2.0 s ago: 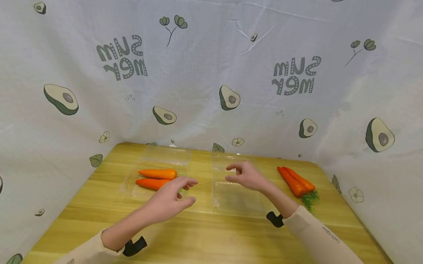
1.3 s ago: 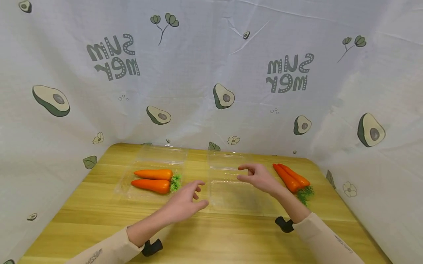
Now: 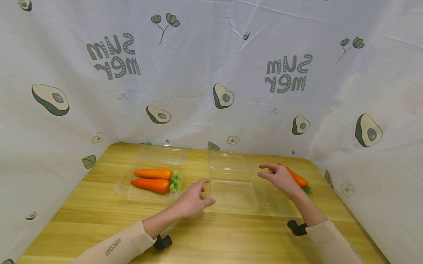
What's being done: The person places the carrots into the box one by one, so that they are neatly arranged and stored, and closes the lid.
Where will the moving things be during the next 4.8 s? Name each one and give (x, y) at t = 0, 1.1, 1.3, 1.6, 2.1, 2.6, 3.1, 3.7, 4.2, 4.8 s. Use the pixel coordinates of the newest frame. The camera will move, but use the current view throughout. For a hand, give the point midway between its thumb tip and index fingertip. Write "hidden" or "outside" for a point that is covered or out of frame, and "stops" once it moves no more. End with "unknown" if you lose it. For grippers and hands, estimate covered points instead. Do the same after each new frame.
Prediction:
right hand: (267, 172) (279, 169) (281, 169) (286, 170) (293, 175) (298, 179) (301, 182) (303, 184) (303, 186) (301, 191)

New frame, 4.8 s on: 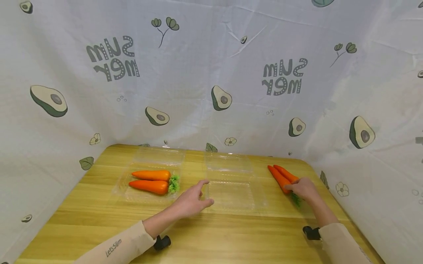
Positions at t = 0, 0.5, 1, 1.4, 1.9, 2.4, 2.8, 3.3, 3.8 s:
dark orange carrot with green leaves: (282, 180) (280, 180) (279, 179) (277, 175) (273, 171) (267, 168) (262, 166) (254, 167) (247, 171)
right hand: (297, 191) (296, 188) (296, 186) (294, 185) (290, 180) (284, 176) (278, 174) (271, 175) (264, 177)

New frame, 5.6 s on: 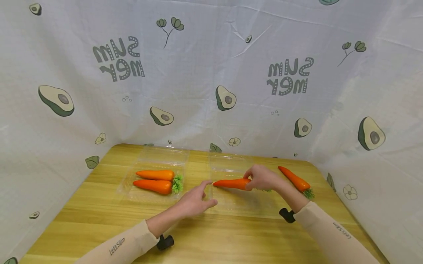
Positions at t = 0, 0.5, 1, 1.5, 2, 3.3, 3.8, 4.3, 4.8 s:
right hand: (254, 186) (254, 187) (254, 187) (254, 186) (253, 185) (260, 176) (270, 173) (279, 173) (289, 173)

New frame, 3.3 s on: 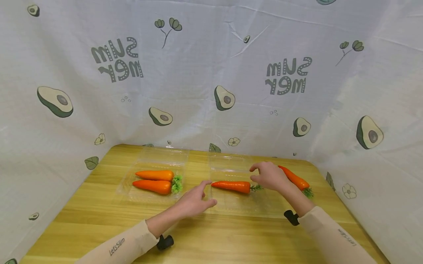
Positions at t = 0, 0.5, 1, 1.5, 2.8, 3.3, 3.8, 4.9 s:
right hand: (259, 176) (269, 173) (278, 172) (288, 172) (307, 179) (309, 181) (311, 182) (314, 187)

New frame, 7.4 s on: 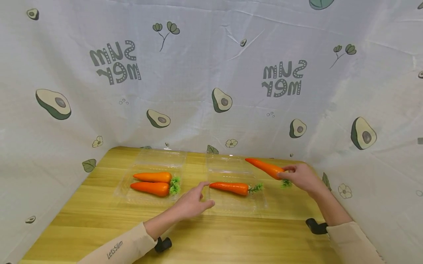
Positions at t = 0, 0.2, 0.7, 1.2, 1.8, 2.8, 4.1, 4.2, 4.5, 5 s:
orange carrot with green leaves: (269, 169) (264, 169) (253, 175) (242, 181) (236, 189) (233, 193) (229, 191) stops
left hand: (220, 194) (220, 194) (220, 193) (220, 193) (220, 193) (220, 192) (219, 190) (219, 189) (217, 184) (194, 161)
right hand: (288, 174) (284, 174) (271, 179) (262, 184) (254, 191) (254, 198) (244, 186) (241, 183) (233, 177) (220, 171)

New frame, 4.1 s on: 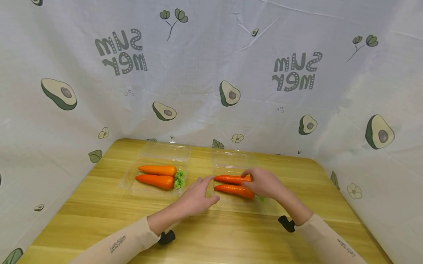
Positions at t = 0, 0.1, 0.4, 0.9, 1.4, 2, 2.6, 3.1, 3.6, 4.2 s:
left hand: (225, 186) (225, 186) (222, 181) (199, 156) (172, 146) (154, 141) (144, 145) (142, 148) (142, 150) (147, 154)
right hand: (250, 183) (247, 180) (239, 174) (226, 167) (215, 162) (206, 156) (200, 157) (200, 156) (198, 157) (196, 159)

